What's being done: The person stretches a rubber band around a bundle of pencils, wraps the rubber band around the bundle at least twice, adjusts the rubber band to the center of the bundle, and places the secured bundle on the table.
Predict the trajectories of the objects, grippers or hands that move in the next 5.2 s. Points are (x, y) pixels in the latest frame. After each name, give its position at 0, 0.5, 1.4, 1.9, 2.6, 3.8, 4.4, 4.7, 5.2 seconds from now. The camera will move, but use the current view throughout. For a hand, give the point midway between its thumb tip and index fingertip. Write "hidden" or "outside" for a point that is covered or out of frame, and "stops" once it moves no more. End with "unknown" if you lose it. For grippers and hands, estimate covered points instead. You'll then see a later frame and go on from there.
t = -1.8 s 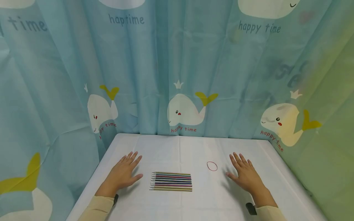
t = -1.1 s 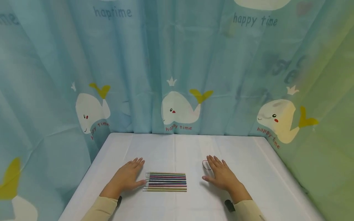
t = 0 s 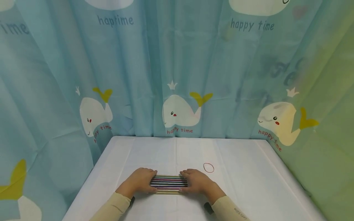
bundle of colored pencils: (168, 185) (168, 185) (168, 187) (168, 188) (169, 187) (168, 187) (171, 173) (173, 169) (173, 163)
left hand: (157, 182) (160, 184) (160, 189) (160, 189) (159, 190) (161, 190) (166, 172) (165, 166) (165, 159)
right hand: (179, 183) (178, 184) (180, 190) (179, 189) (178, 191) (176, 190) (178, 177) (180, 171) (181, 161)

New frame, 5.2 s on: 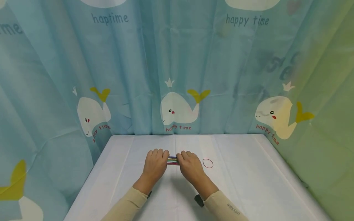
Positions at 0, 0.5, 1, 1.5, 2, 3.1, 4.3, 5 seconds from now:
bundle of colored pencils: (173, 160) (173, 159) (170, 154) (173, 155) (174, 155) (173, 154) (179, 154) (172, 152)
right hand: (180, 158) (182, 156) (188, 149) (196, 143) (189, 146) (185, 151) (198, 153) (208, 165)

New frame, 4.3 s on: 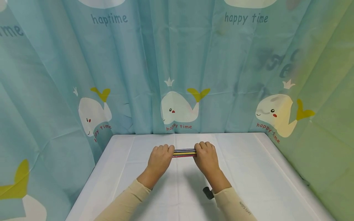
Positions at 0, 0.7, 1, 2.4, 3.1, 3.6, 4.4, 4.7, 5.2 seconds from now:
bundle of colored pencils: (179, 153) (172, 151) (171, 151) (169, 151) (168, 153) (172, 153) (176, 151) stops
red rubber band: hidden (207, 162) (206, 162) (208, 162) (195, 157) (189, 155) (180, 162) (179, 162) (185, 157)
left hand: (169, 151) (162, 149) (161, 149) (159, 149) (159, 151) (162, 151) (166, 151) stops
right hand: (198, 152) (208, 164) (208, 167) (207, 155) (192, 151) (188, 149) (169, 172) (175, 167) (187, 157)

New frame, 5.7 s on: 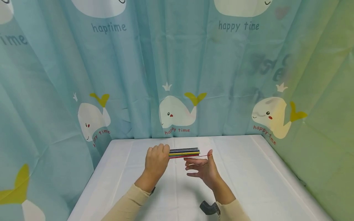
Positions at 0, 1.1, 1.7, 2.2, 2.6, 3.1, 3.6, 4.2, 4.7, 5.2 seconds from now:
bundle of colored pencils: (176, 153) (179, 161) (178, 154) (178, 149) (180, 148) (181, 150) (176, 158) (178, 164) (179, 161) (181, 156)
red rubber band: (192, 156) (191, 164) (183, 160) (189, 151) (193, 149) (192, 151) (185, 161) (186, 167) (188, 162) (190, 158)
left hand: (166, 152) (172, 154) (169, 155) (167, 152) (169, 151) (172, 146) (169, 150) (172, 157) (173, 159) (171, 153)
right hand: (197, 156) (188, 162) (177, 171) (198, 151) (203, 149) (204, 147) (189, 156) (197, 156) (191, 166) (194, 162)

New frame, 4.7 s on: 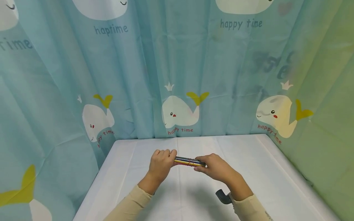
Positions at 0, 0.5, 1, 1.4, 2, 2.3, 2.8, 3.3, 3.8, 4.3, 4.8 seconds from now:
red rubber band: (190, 162) (192, 158) (192, 155) (190, 158) (190, 156) (191, 156) (191, 156) (193, 157) (189, 159) (190, 162) (190, 163)
right hand: (194, 166) (196, 162) (197, 157) (190, 159) (196, 158) (195, 158) (190, 157) (193, 158) (190, 160) (188, 164) (190, 165)

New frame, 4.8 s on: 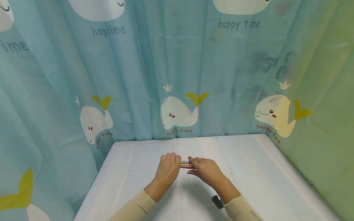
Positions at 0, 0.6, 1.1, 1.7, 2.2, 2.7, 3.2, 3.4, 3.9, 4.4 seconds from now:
bundle of colored pencils: (185, 164) (189, 164) (187, 166) (186, 170) (186, 171) (185, 174) (185, 175) stops
red rubber band: (190, 164) (192, 164) (188, 166) (187, 170) (187, 171) (186, 174) stops
left hand: (176, 162) (182, 166) (178, 168) (179, 173) (177, 173) (177, 176) (177, 177) (176, 177) (172, 165) (169, 161)
right hand: (189, 166) (198, 163) (192, 166) (193, 172) (193, 172) (194, 175) (194, 175) (195, 177) (201, 163) (214, 157)

